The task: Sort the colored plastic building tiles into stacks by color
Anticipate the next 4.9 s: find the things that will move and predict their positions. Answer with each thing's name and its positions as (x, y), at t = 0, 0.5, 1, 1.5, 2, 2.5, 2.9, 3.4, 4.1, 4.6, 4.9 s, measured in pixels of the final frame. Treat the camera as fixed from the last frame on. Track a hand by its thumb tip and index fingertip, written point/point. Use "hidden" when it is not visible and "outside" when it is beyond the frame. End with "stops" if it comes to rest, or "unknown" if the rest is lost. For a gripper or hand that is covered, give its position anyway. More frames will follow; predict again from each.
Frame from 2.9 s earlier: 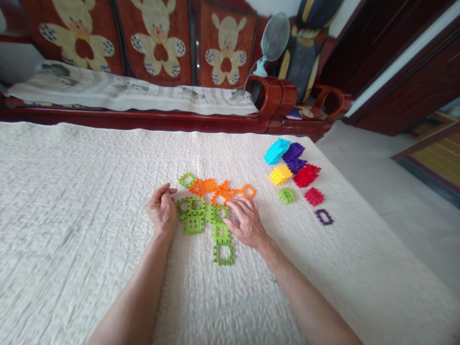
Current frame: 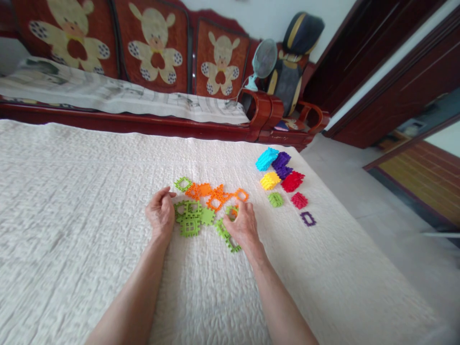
green tile with arched opening: (232, 213) (278, 197) stops
green tile with round hole: (233, 243) (233, 243) (233, 243) (233, 243) (233, 243) (233, 243) (233, 243) (234, 242) (238, 237) (234, 217) (238, 224)
left hand: (167, 196)/(169, 190) (167, 197)/(170, 190) (167, 197)/(171, 190) (168, 197)/(169, 191) (169, 196)/(170, 191) (168, 195)/(170, 190) (168, 196)/(170, 190) (184, 212)/(189, 206) (212, 243)/(223, 231) stops
right hand: (227, 216)/(233, 201) (278, 199)/(283, 191) (276, 201)/(280, 193) (279, 199)/(282, 191) (241, 210)/(237, 206) (224, 235)/(219, 217) (241, 217)/(236, 210) (234, 253)/(232, 237) (236, 243)/(234, 236) (235, 223)/(233, 213) (245, 221)/(238, 211)

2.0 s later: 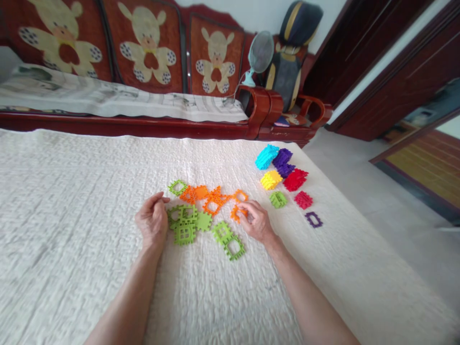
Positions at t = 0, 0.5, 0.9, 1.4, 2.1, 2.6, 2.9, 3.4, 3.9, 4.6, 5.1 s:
green tile with round hole: (234, 247) (234, 247) (234, 247) (234, 247) (238, 242) (233, 220) (238, 228) (239, 224) (240, 222) (222, 229) (228, 225)
left hand: (162, 201)/(164, 195) (161, 200)/(164, 194) (161, 201)/(164, 194) (177, 218)/(183, 211) (209, 250)/(222, 236) (210, 249)/(221, 235) (209, 249)/(220, 235) (214, 257)/(225, 249) (213, 255)/(224, 251) (160, 238)/(167, 229) (154, 233)/(159, 222)
right hand: (241, 213)/(236, 208) (222, 241)/(217, 222) (240, 221)/(234, 213) (234, 261)/(231, 243) (236, 251)/(233, 242) (234, 227)/(232, 216) (245, 225)/(238, 214) (241, 221)/(238, 213) (239, 232)/(236, 216) (223, 242)/(219, 225) (230, 237)/(227, 219)

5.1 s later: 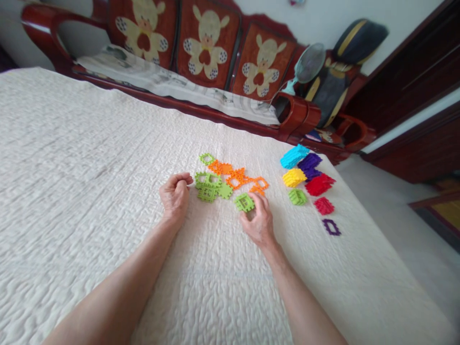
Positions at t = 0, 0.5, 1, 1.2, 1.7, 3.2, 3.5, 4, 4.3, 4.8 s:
green tile with round hole: (245, 202) (254, 198) (249, 203) (248, 203) (247, 204) (253, 199) (262, 195) (308, 191) (302, 193) (301, 194)
green window-pattern tile: (243, 204) (253, 200) (247, 205) (246, 205) (246, 206) (247, 203) stops
right hand: (245, 211)/(248, 193) (257, 209)/(257, 191) (253, 213)/(250, 194) (253, 214)/(249, 196) (254, 215)/(248, 196) (257, 210)/(258, 191) (263, 206)/(270, 190) (304, 197)/(316, 191) (300, 198)/(309, 191) (299, 198)/(308, 191)

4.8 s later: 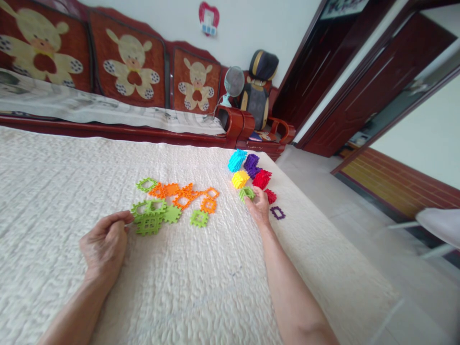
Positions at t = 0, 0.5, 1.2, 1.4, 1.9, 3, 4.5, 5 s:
green tile with round hole: (248, 193) (222, 206) (225, 205) (235, 196) (249, 191) (246, 194) stops
left hand: (122, 224)/(128, 214) (122, 223)/(129, 215) (123, 224)/(131, 215) (124, 223)/(131, 214) (121, 224)/(131, 215) (121, 224)/(131, 215) (125, 222)/(132, 215) (116, 220)/(120, 210)
right hand: (246, 197)/(253, 188) (230, 212)/(224, 198) (223, 213)/(224, 198) (235, 203)/(238, 188) (249, 196)/(254, 190) (253, 193)/(253, 186) (207, 225)/(201, 215) (196, 229)/(200, 211)

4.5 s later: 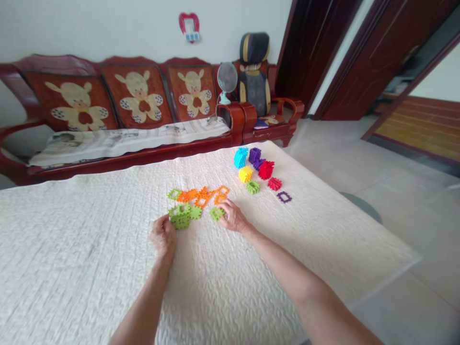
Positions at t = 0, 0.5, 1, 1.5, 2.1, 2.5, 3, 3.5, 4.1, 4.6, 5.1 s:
green window-pattern tile: (216, 213) (216, 214) (217, 212) (218, 209) (219, 205) (218, 208) (220, 208) (221, 203) (255, 182) (252, 185) (253, 186)
right hand: (222, 217)/(216, 210) (215, 221)/(215, 207) (215, 220)/(215, 208) (219, 217)/(218, 203) (222, 212)/(222, 198) (220, 214)/(218, 201) (222, 215)/(219, 201) (223, 211)/(224, 199) (255, 186)/(260, 178) (256, 187)/(262, 178) (249, 190)/(258, 178)

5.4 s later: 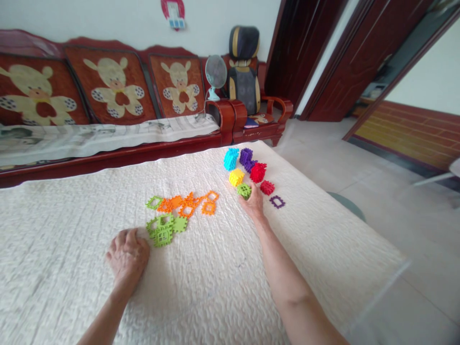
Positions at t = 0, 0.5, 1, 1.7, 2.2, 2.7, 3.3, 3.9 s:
green open-frame tile: (155, 202) (155, 202) (155, 202) (155, 202) (155, 202) (175, 200) (225, 210) (225, 206)
left hand: (139, 238)/(140, 231) (139, 238)/(140, 232) (125, 217)/(129, 213) (128, 214)/(133, 210) (121, 214)/(129, 209) (124, 213)/(127, 211) stops
right hand: (241, 195)/(249, 181) (220, 209)/(216, 198) (221, 209)/(215, 204) (205, 215)/(196, 212) (158, 206)/(157, 200) (173, 207)/(171, 198) (229, 204)/(225, 198) (227, 214)/(223, 199)

